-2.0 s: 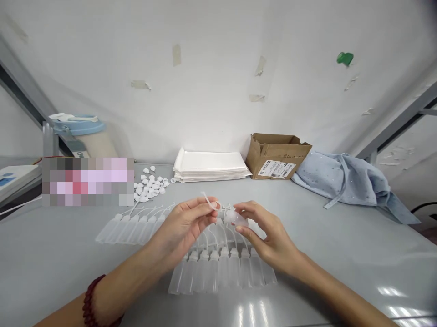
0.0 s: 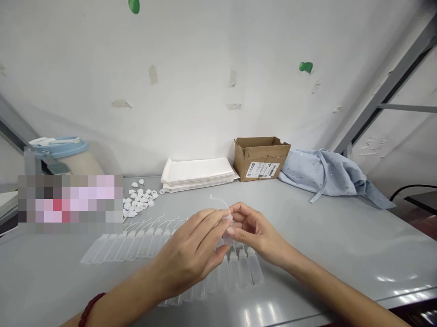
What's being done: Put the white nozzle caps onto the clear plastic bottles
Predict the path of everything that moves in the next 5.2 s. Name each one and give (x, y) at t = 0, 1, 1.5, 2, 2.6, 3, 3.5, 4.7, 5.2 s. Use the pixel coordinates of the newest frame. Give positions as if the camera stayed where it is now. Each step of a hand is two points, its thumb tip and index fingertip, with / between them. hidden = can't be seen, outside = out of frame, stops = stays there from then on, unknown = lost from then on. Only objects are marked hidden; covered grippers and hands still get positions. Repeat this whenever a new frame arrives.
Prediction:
clear plastic bottle with tether: (227, 229) (222, 206) (217, 207) (202, 230) (203, 236) (203, 242) (203, 247) (205, 240) (204, 241)
white nozzle cap: hidden hidden (170, 211) (189, 229) (190, 231) (190, 236) (191, 237) stops
left hand: (225, 244)/(236, 226) (151, 209)/(155, 212) (172, 213)/(173, 213) (193, 233)/(196, 227) (193, 235)/(193, 232) (195, 239)/(195, 235) (194, 240)/(196, 222) (195, 240)/(200, 240) (195, 243)/(197, 236)
right hand: (227, 230)/(227, 221) (220, 201)/(220, 200) (213, 206)/(216, 202) (200, 235)/(193, 229) (197, 238)/(192, 234) (197, 240)/(190, 238) (196, 238)/(189, 243) (195, 234)/(201, 249) (193, 238)/(196, 245)

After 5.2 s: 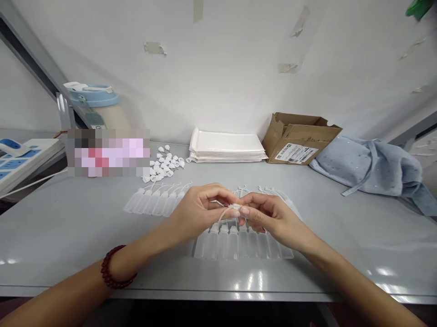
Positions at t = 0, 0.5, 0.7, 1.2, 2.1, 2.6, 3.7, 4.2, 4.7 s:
clear plastic bottle with tether: (247, 212) (254, 210) (253, 210) (256, 216) (254, 212) (253, 209) (249, 211) (249, 208) (280, 165)
white nozzle cap: (236, 208) (240, 206) (237, 206) (242, 213) (239, 211) (237, 208) (234, 210) (235, 206) (273, 158)
left hand: (240, 212)/(240, 206) (240, 206)/(238, 210) (240, 207)/(235, 217) (234, 216)/(240, 218) (237, 214)/(238, 218) (238, 208)/(237, 222) (236, 211)/(230, 225) (236, 211)/(230, 213) (164, 163)/(165, 168)
right hand: (239, 208)/(236, 214) (240, 210)/(235, 212) (241, 212)/(234, 208) (244, 203)/(239, 206) (246, 206)/(237, 211) (246, 213)/(243, 204) (244, 214)/(237, 216) (243, 206)/(236, 214) (276, 164)/(273, 158)

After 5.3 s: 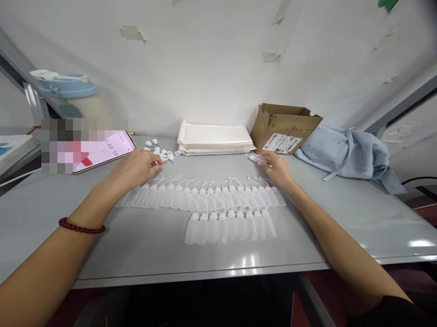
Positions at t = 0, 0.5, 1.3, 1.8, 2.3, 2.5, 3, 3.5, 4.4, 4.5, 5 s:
clear plastic bottle with tether: (280, 197) (280, 197) (282, 197) (276, 179) (236, 180) (228, 186) (232, 190) (233, 195) (234, 201) stops
white nozzle cap: hidden hidden (169, 162) (182, 161) (219, 180) (216, 180) (217, 188) (221, 192) (223, 197) stops
left hand: (164, 163)/(161, 167) (166, 166)/(164, 169) (169, 166)/(170, 162) (187, 164)/(183, 160) (220, 182)/(216, 177) (219, 184)/(216, 178) (220, 189)/(218, 174) (221, 193)/(222, 183) (223, 199)/(224, 200) (223, 198)/(224, 200) (222, 198)/(217, 208)
right hand: (257, 161)/(259, 156) (274, 170)/(272, 172) (279, 198)/(285, 201) (273, 177)/(277, 178) (235, 185)/(239, 179) (227, 194)/(229, 187) (228, 196)/(221, 190) (227, 189)/(227, 203) (226, 193)/(228, 205) (225, 192)/(231, 206) (224, 203)/(222, 200)

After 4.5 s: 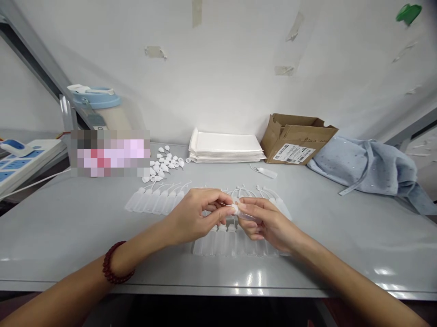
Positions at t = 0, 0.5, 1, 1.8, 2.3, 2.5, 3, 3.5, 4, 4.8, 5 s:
left hand: (234, 210)/(235, 211) (233, 209)/(227, 219) (234, 216)/(233, 219) (235, 209)/(229, 221) (238, 215)/(238, 212) (238, 209)/(238, 209) (236, 209)/(240, 208) (235, 214)/(240, 215) (237, 219)/(232, 231) (239, 210)/(230, 235) (237, 214)/(224, 233)
right hand: (237, 203)/(242, 218) (235, 215)/(232, 211) (233, 215)/(234, 221) (236, 216)/(238, 206) (236, 214)/(236, 209) (236, 213)/(238, 207) (238, 206)/(236, 208) (240, 210)/(240, 204) (242, 212)/(241, 211) (242, 229)/(241, 209) (242, 220)/(241, 212)

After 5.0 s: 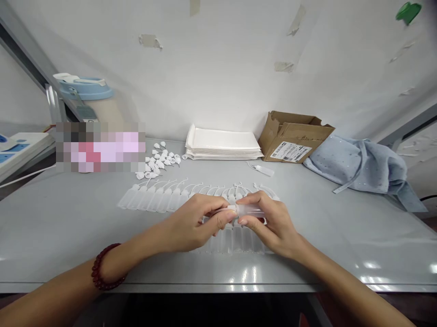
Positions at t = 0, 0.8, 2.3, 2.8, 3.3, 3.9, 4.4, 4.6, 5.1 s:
clear plastic bottle with tether: (249, 211) (254, 196) (294, 201) stops
clear plastic bottle with tether: hidden hidden (282, 209) (282, 209) (282, 209) (282, 209) (284, 208) (296, 200) (285, 154)
white nozzle cap: (233, 210) (237, 196) (285, 202) stops
left hand: (235, 212)/(221, 231) (227, 205)/(226, 201) (165, 165)/(170, 168) stops
right hand: (239, 218)/(238, 210) (241, 194)/(246, 200) unknown

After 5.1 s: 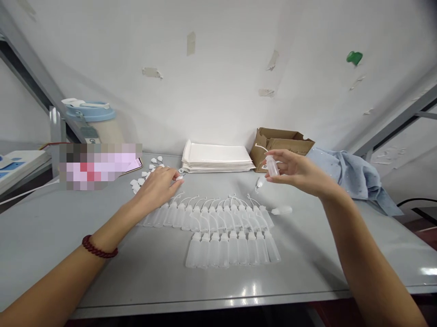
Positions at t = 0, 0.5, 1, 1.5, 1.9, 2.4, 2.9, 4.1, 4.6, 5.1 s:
clear plastic bottle with tether: (272, 167) (233, 190) (228, 201) (231, 205) (229, 208) (229, 209) (225, 209) (230, 202) (235, 201) (250, 176)
white nozzle cap: (180, 178) (211, 190) (213, 196) (217, 201) (216, 206) (217, 207) (216, 207) (221, 202) (221, 202) (234, 186)
left hand: (183, 179)/(178, 183) (215, 190)/(213, 193) (218, 197)/(218, 202) (223, 202)/(221, 206) (220, 208)/(218, 214) (214, 209)/(218, 210) (218, 206)/(213, 216) (218, 207)/(218, 209) (220, 205)/(212, 219) (207, 191)/(206, 186)
right hand: (268, 177)/(265, 156) (228, 196)/(222, 181) (226, 208)/(217, 196) (223, 208)/(221, 203) (222, 211)/(218, 206) (221, 214)/(213, 205) (226, 213)/(211, 200) (229, 194)/(236, 209) (229, 198)/(229, 207) (243, 179)/(243, 179)

